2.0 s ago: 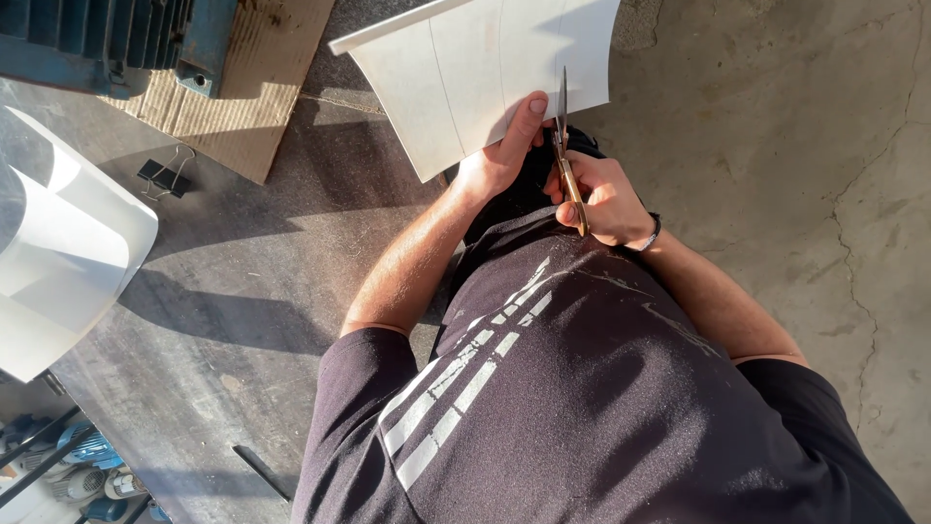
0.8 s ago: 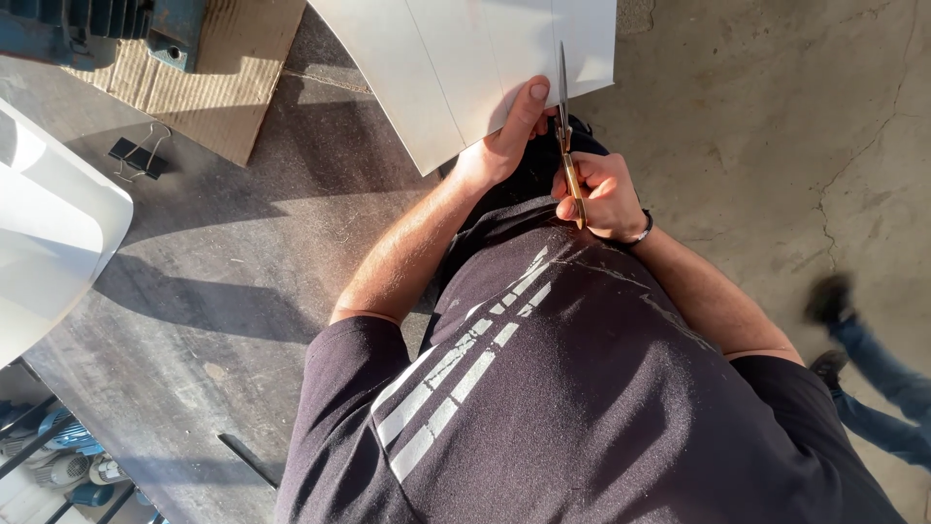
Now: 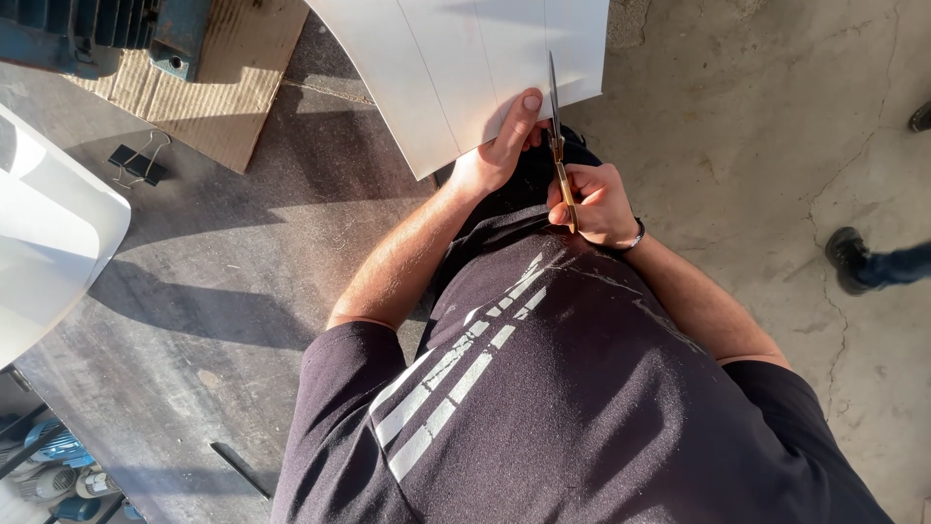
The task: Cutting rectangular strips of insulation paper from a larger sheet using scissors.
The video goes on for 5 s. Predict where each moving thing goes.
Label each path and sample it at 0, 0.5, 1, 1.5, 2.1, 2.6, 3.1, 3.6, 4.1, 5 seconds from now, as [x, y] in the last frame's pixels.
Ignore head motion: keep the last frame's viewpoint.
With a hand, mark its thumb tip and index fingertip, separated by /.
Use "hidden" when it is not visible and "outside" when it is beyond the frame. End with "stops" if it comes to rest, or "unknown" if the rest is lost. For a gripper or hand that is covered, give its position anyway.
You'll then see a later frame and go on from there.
scissors with brass handles: [557, 146] [560, 145] [560, 141] [567, 143] [578, 141] [575, 125] [584, 109] outside outside [699, 41]
white insulation paper sheet with pencil lines: [473, 65] [481, 59] [486, 54] [499, 59] [514, 67] [510, 70] [514, 10] outside [511, 4] [499, 88]
left hand: [528, 98]/[539, 132] [546, 108]/[555, 146] [541, 111]/[549, 149] [551, 128]/[558, 164] [564, 144]/[567, 183] [565, 153]/[554, 202] [532, 112]/[524, 104] outside outside [449, 60]/[444, 73]
right hand: [546, 218]/[557, 208] [542, 214]/[557, 217] [543, 209]/[563, 216] [545, 207]/[561, 215] [551, 199]/[557, 198] [550, 189]/[565, 200] [580, 117]/[586, 116] outside [564, 35]/[585, 59] [607, 113]/[627, 94]

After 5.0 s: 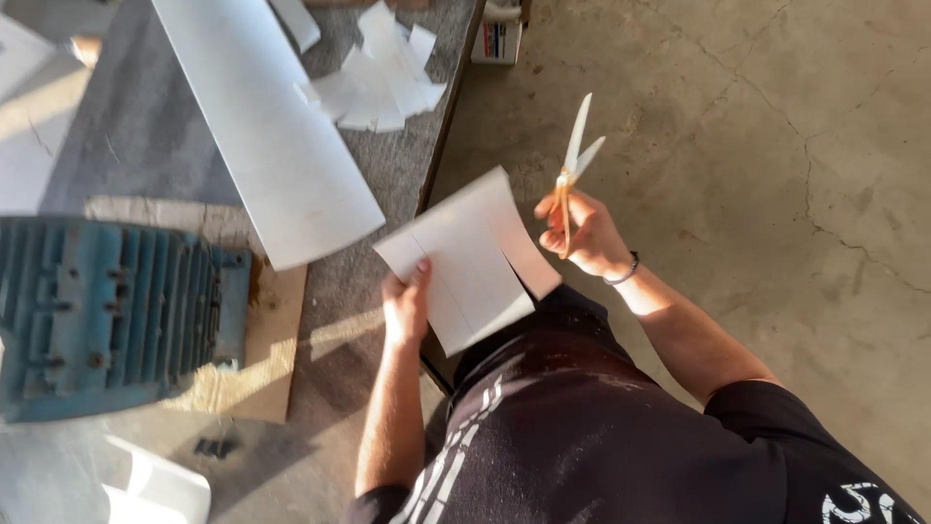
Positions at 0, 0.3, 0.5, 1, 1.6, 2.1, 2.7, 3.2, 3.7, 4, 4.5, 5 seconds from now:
scissors with brass handles: [567, 175] [538, 257] [540, 267] [540, 239] [534, 233] [520, 212] [513, 209] [512, 204] [502, 191] [473, 173] [387, 71] [415, 71]
white insulation paper sheet with pencil lines: [465, 259] [428, 230] [449, 243] [493, 256] [495, 262] [491, 261] [492, 266] [494, 265] [491, 262] [466, 242] [372, 127] [366, 160]
left hand: [425, 260]/[426, 268] [390, 258]/[398, 266] [415, 254]/[419, 260] [454, 252]/[456, 260] [462, 265]/[461, 265] [461, 270]/[461, 271] [463, 274]/[466, 278] [466, 275]/[468, 280] [461, 273]/[462, 278] [441, 256]/[443, 255] [352, 144]/[351, 144] [344, 168]/[342, 171]
right hand: [538, 240]/[547, 222] [558, 299]/[562, 305] [554, 301]/[564, 311] [547, 270]/[570, 289] [555, 256]/[559, 281] [534, 281]/[538, 281] [528, 284]/[542, 291] [529, 283]/[550, 292] [529, 281]/[551, 291] [497, 251]/[522, 256] [418, 133]/[431, 145] [421, 121]/[434, 133]

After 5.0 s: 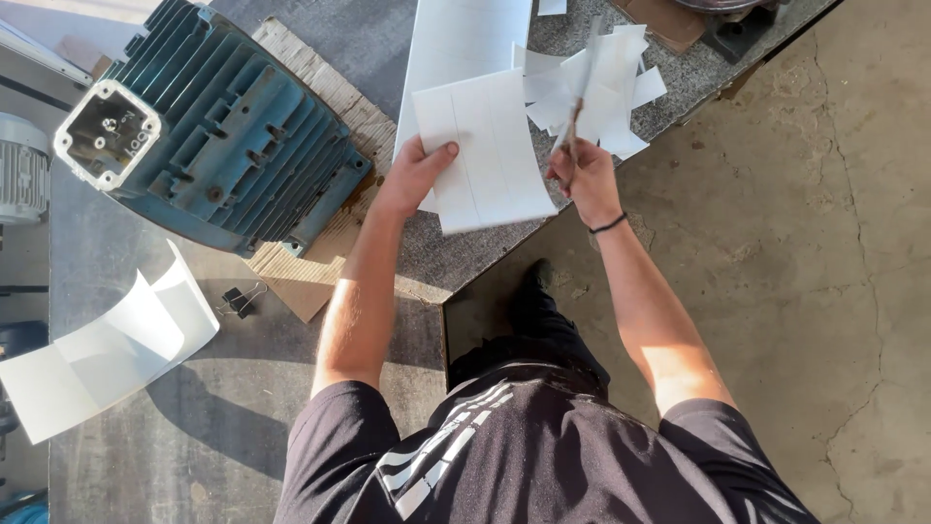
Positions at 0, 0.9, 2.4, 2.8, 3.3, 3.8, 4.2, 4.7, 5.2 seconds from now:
scissors with brass handles: [577, 105] [597, 228] [546, 307] [547, 311] [554, 312] [551, 304] [551, 302] [539, 310] [541, 313]
white insulation paper sheet with pencil lines: [482, 151] [524, 221] [530, 235] [529, 250] [530, 240] [526, 237] [524, 237] [502, 235] [505, 249]
left hand: [458, 146]/[455, 147] [500, 273]/[508, 284] [528, 276]/[534, 278] [526, 279]/[536, 286] [528, 273]/[538, 283] [523, 269]/[534, 269] [522, 267]/[533, 269] [445, 250]/[472, 221] [486, 248]/[484, 267]
right hand: [551, 150]/[554, 167] [563, 265]/[570, 255] [524, 351]/[533, 348] [527, 360]/[538, 354] [532, 364]/[546, 361] [533, 353]/[546, 356] [531, 352]/[543, 356] [526, 367]/[537, 368] [528, 364]/[542, 371]

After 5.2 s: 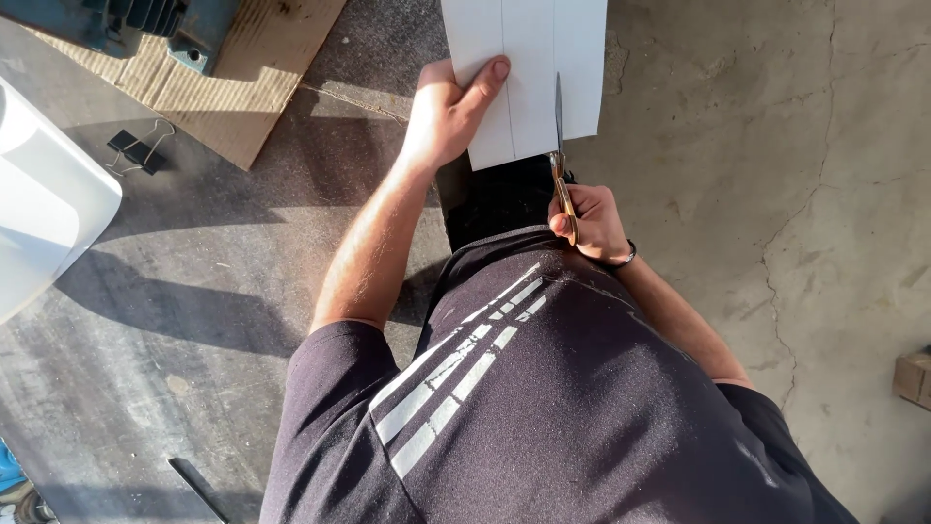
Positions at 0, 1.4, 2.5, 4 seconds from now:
scissors with brass handles: [560, 160] [578, 149] [576, 116] [581, 107]
white insulation paper sheet with pencil lines: [527, 73] [556, 95] [543, 145] [541, 155]
left hand: [505, 71]/[494, 103] [540, 109]/[522, 143] [522, 80]/[512, 116] [531, 90]/[525, 108]
right hand: [550, 223]/[559, 228] [553, 213]/[560, 225] [546, 210]/[540, 188] [559, 186]/[546, 161]

